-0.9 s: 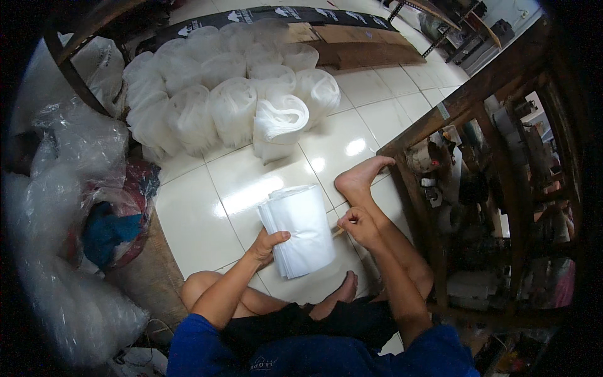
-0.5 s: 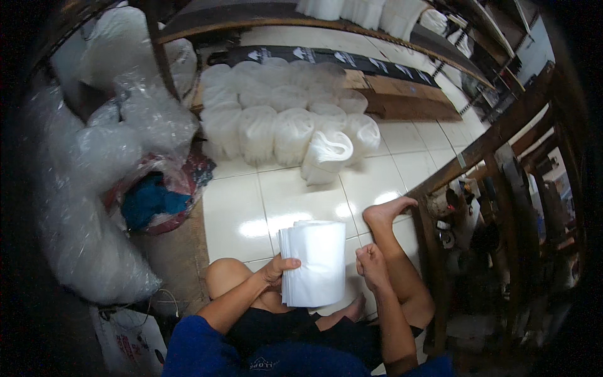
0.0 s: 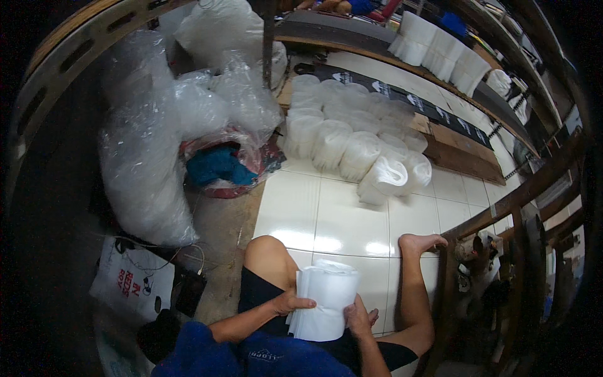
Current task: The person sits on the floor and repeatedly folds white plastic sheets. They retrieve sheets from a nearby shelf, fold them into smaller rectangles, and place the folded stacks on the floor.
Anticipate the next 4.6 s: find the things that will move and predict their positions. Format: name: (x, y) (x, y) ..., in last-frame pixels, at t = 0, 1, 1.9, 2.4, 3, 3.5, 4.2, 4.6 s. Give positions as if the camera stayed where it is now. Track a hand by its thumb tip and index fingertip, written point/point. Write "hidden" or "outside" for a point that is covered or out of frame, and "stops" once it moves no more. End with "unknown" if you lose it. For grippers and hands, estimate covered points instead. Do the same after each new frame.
folded bundle of white plastic sheets: (325, 302) (296, 294) (305, 336) (301, 343) (301, 339) (320, 346) (316, 317) (310, 323)
left hand: (315, 304)/(322, 287) (281, 299)/(292, 273) (296, 351)/(310, 313) (310, 351)/(328, 339) (311, 351)/(326, 331) (316, 356)/(336, 328) (318, 329)/(303, 288) (304, 346)/(304, 295)
right hand: (349, 302)/(349, 289) (356, 311)/(361, 307) (321, 352)/(333, 308) (319, 352)/(316, 316) (314, 343)/(311, 315) (319, 315)/(308, 314) (288, 353)/(294, 343) (327, 350)/(326, 344)

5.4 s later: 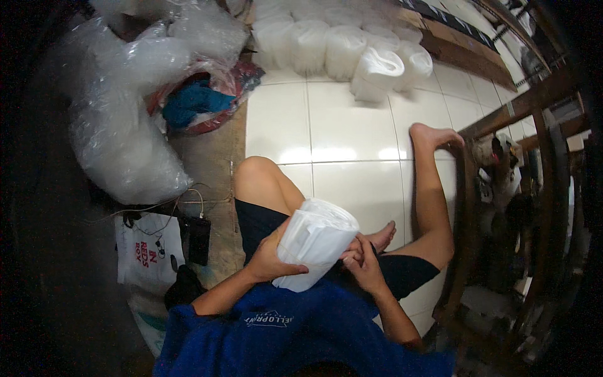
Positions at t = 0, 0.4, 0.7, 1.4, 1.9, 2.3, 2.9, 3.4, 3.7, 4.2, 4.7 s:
folded bundle of white plastic sheets: (315, 241) (360, 196) (375, 159) (365, 161) (363, 150) (368, 165) stops
clear plastic bag: hidden hidden hidden hidden hidden hidden hidden (127, 34) (276, 120) (339, 105) (297, 112)
left hand: (308, 271)/(295, 217) (343, 235)/(339, 169) (360, 194)/(352, 143) (353, 197)/(349, 150) (338, 196)/(345, 165) (243, 145)/(235, 120) (70, 94)/(73, 92) (173, 80)/(163, 61) (322, 188)/(334, 181) (217, 173)/(221, 160) (158, 127)/(160, 120)
right hand: (342, 260)/(354, 231) (402, 192)/(400, 158) (376, 169)/(401, 130) (347, 149)/(375, 110) (376, 134)/(397, 98) (373, 151)/(388, 125) (373, 147)/(383, 132) (364, 143)/(380, 118) (327, 156)/(340, 123) (410, 95)/(405, 97) (452, 98)/(441, 111)

